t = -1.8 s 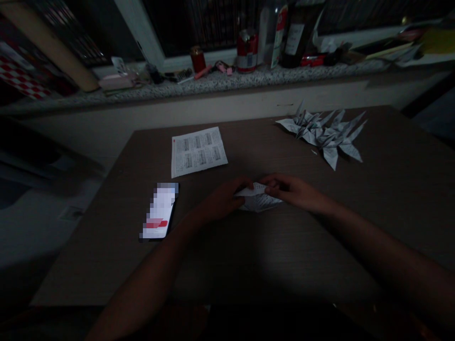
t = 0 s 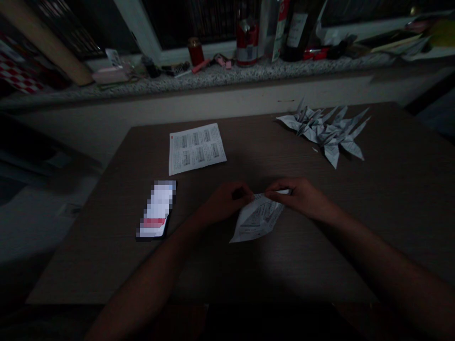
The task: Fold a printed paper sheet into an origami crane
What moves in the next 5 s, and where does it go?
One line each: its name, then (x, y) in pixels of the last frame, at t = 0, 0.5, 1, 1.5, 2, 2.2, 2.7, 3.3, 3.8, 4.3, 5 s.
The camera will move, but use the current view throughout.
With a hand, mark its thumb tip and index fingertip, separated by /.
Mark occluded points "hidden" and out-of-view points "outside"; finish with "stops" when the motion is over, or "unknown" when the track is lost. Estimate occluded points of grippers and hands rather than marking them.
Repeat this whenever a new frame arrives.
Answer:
folded printed paper sheet: (257, 215) (254, 221) (259, 204) (260, 198) (268, 206) (269, 204) (270, 204) (271, 213) (274, 221) (277, 211) (272, 207)
left hand: (255, 199)/(252, 201) (258, 201)/(255, 202) (257, 195)/(257, 186) (248, 194)/(250, 189) (251, 194)/(251, 189) (247, 188)/(249, 186) (241, 183)/(249, 179) (255, 196)/(257, 197) (257, 203)/(259, 203) (248, 191)/(246, 196) (247, 186)/(247, 186)
right hand: (267, 194)/(265, 197) (262, 199)/(262, 203) (268, 186)/(269, 191) (271, 191)/(270, 192) (266, 197)/(267, 201) (267, 197)/(269, 201) (269, 197)/(271, 201) (266, 202)/(271, 206) (263, 204)/(269, 213) (270, 197)/(273, 206) (271, 195)/(268, 199)

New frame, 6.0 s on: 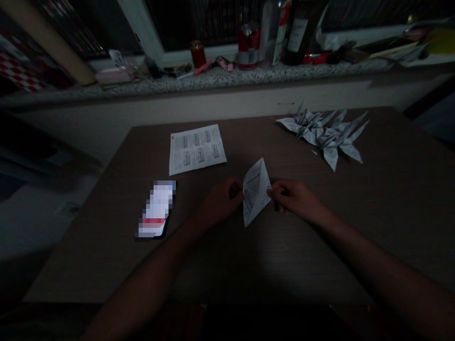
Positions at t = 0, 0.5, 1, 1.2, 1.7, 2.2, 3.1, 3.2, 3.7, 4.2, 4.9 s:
folded printed paper sheet: (256, 190) (255, 193) (253, 197) (253, 200) (253, 203) (253, 204) (255, 198) (255, 195) (254, 193) (263, 205) (264, 199)
left hand: (245, 193)/(243, 191) (241, 194)/(245, 188) (241, 189)/(248, 185) (243, 189)/(249, 187) (243, 195)/(248, 191) (248, 209)/(250, 198) (250, 199)/(251, 188) (246, 192)/(249, 184) (246, 188)/(247, 187) (250, 195)/(254, 191) (240, 184)/(244, 180)
right hand: (264, 192)/(271, 197) (264, 190)/(273, 190) (265, 187)/(264, 182) (262, 190)/(263, 186) (256, 193)/(256, 190) (259, 196)/(255, 193) (259, 192)/(255, 186) (260, 190)/(257, 184) (261, 190)/(258, 189) (259, 193)/(260, 199) (261, 189)/(263, 194)

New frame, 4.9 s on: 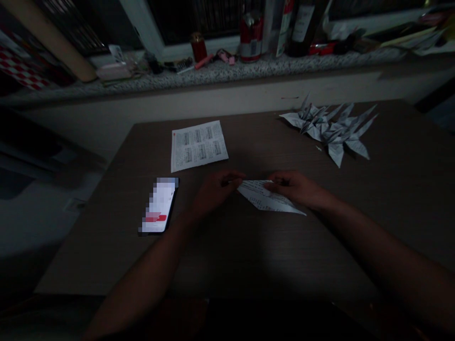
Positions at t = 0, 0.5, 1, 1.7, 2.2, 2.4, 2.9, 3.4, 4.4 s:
folded printed paper sheet: (266, 196) (261, 193) (265, 189) (261, 198) (257, 203) (258, 204) (260, 197) (265, 192) (265, 194)
left hand: (242, 181)/(246, 177) (246, 185)/(247, 185) (250, 188)/(248, 188) (256, 191)/(256, 187) (258, 190)/(255, 191) (259, 193)/(258, 194) (256, 191)/(256, 183) (257, 205)/(265, 197) (252, 203)/(265, 196)
right hand: (263, 186)/(265, 191) (268, 188)/(262, 184) (279, 180)/(277, 180) (280, 181)/(272, 183) (277, 179)/(269, 184) (275, 180)/(272, 187) (278, 176)/(276, 187) (286, 174)/(284, 170) (265, 203)/(257, 180)

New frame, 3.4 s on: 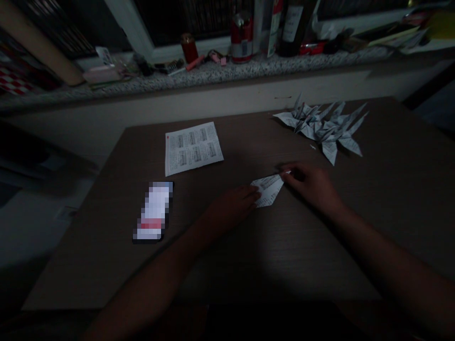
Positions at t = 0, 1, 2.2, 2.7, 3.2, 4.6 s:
left hand: (254, 207)/(262, 198) (249, 204)/(262, 197) (255, 200)/(259, 193) (262, 204)/(259, 181) (253, 207)/(251, 185) (249, 206)/(256, 187)
right hand: (281, 174)/(279, 170) (262, 204)/(253, 181) (264, 197)/(253, 178) (261, 200)/(252, 176) (261, 200)/(253, 177) (271, 200)/(262, 186)

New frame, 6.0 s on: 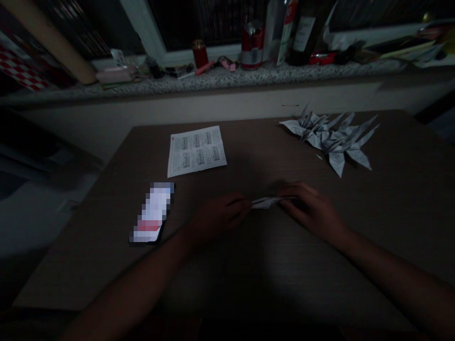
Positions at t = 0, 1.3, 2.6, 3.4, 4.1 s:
right hand: (284, 203)/(277, 197) (270, 211)/(261, 194) (276, 210)/(272, 206) (273, 228)/(270, 219) (273, 224)/(265, 211)

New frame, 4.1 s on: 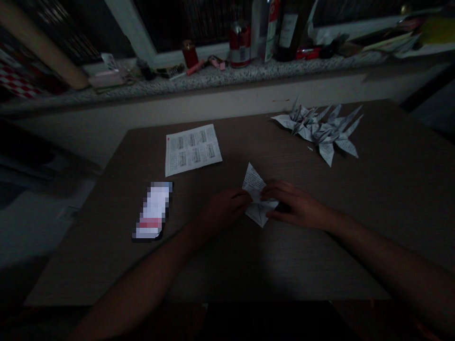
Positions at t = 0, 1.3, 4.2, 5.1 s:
left hand: (248, 206)/(253, 205) (248, 197)/(250, 196) (254, 188)/(253, 179) (258, 187)/(254, 182)
right hand: (268, 214)/(260, 202) (267, 194)/(257, 193) (260, 192)/(253, 178) (261, 191)/(256, 181)

